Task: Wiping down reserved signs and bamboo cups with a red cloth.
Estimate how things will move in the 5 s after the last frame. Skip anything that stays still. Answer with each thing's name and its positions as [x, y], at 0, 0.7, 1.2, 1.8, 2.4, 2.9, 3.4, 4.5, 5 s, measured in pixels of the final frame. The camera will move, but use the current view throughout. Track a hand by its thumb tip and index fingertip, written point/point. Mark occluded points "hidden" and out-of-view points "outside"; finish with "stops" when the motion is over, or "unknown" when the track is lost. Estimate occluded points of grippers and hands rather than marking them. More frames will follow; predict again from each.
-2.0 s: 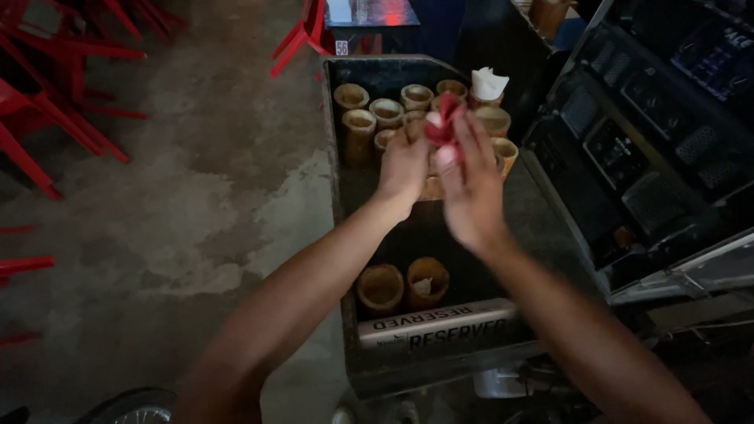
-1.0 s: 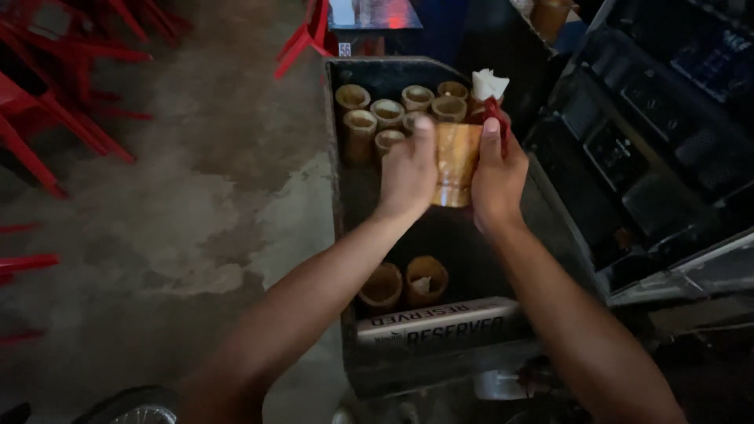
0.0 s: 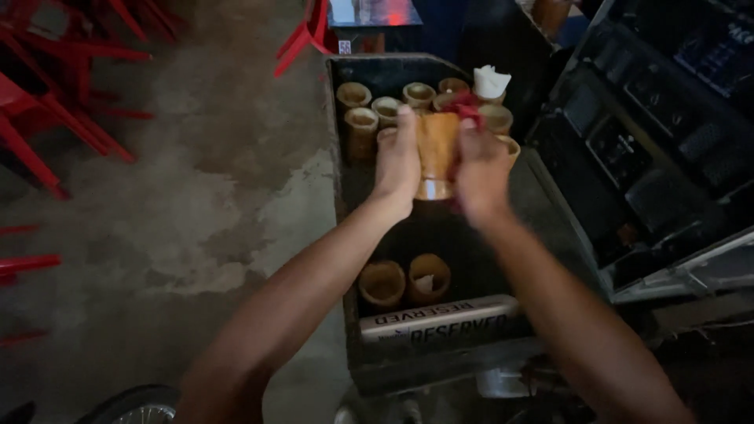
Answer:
red cloth: [464, 112] [419, 116] [418, 121] [455, 209] [481, 139] [491, 109] [489, 119] [521, 132] [506, 128]
wide bamboo cup: [436, 154] [407, 151] [406, 133] [438, 146] [457, 192] [459, 173] [443, 174] [471, 272] [471, 272]
slim bamboo cup: [384, 140] [384, 140] [384, 140] [384, 140] [384, 140] [384, 140] [384, 140] [384, 140] [387, 155]
left hand: [402, 108]/[422, 128] [400, 111]/[429, 123] [390, 106]/[426, 123] [469, 159]/[430, 98] [475, 186]/[478, 162] [467, 152]/[467, 143] [458, 137]/[463, 137] [436, 179]/[422, 173] [387, 153]/[404, 126]
right hand: [458, 129]/[453, 124] [415, 162]/[425, 120] [429, 150]/[446, 112] [477, 144]/[453, 142] [490, 127]/[480, 130] [509, 108]/[488, 108] [468, 123]/[480, 112] [514, 128]/[521, 112] [494, 135]/[503, 117]

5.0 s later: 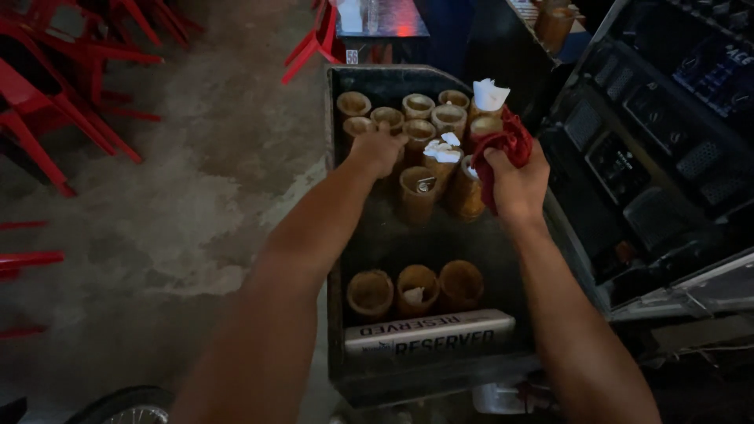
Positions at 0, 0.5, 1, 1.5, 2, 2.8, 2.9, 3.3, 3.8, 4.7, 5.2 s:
red cloth: [503, 144] [481, 144] [424, 136] [421, 143] [452, 142] [471, 135] [472, 135] [466, 106] [450, 159] [455, 126] [457, 149]
slim bamboo cup: [384, 165] [408, 150] [418, 185] [406, 178] [421, 166] [442, 144] [443, 144] [453, 156] [429, 227] [424, 151] [426, 180]
left hand: [386, 162]/[404, 136] [429, 139]/[428, 97] [404, 111]/[422, 117] [391, 116]/[406, 121] [399, 111]/[409, 123] [404, 115]/[421, 131] [417, 118]/[433, 134] [437, 132]/[445, 140] [414, 191]/[436, 184] [409, 129]/[430, 139] [408, 154]/[436, 173]
right hand: [491, 150]/[500, 132] [479, 141]/[487, 118] [426, 164]/[433, 140] [420, 164]/[428, 153] [445, 156]/[447, 161] [422, 158]/[442, 129] [436, 148]/[451, 137] [466, 121]/[481, 90] [448, 193]/[470, 146] [455, 153]/[459, 142] [447, 192]/[459, 180]

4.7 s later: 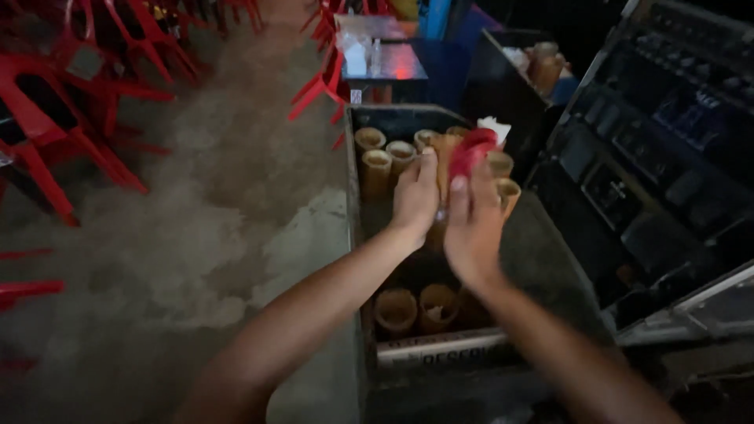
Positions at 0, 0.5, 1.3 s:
red cloth: [470, 153] [477, 170] [492, 175]
slim bamboo cup: [443, 174] [446, 199] [455, 220]
left hand: [428, 156]/[444, 165] [428, 178]/[451, 195] [438, 191]/[439, 181]
right hand: [472, 175]/[473, 167] [471, 207]/[478, 198] [493, 191]/[474, 190]

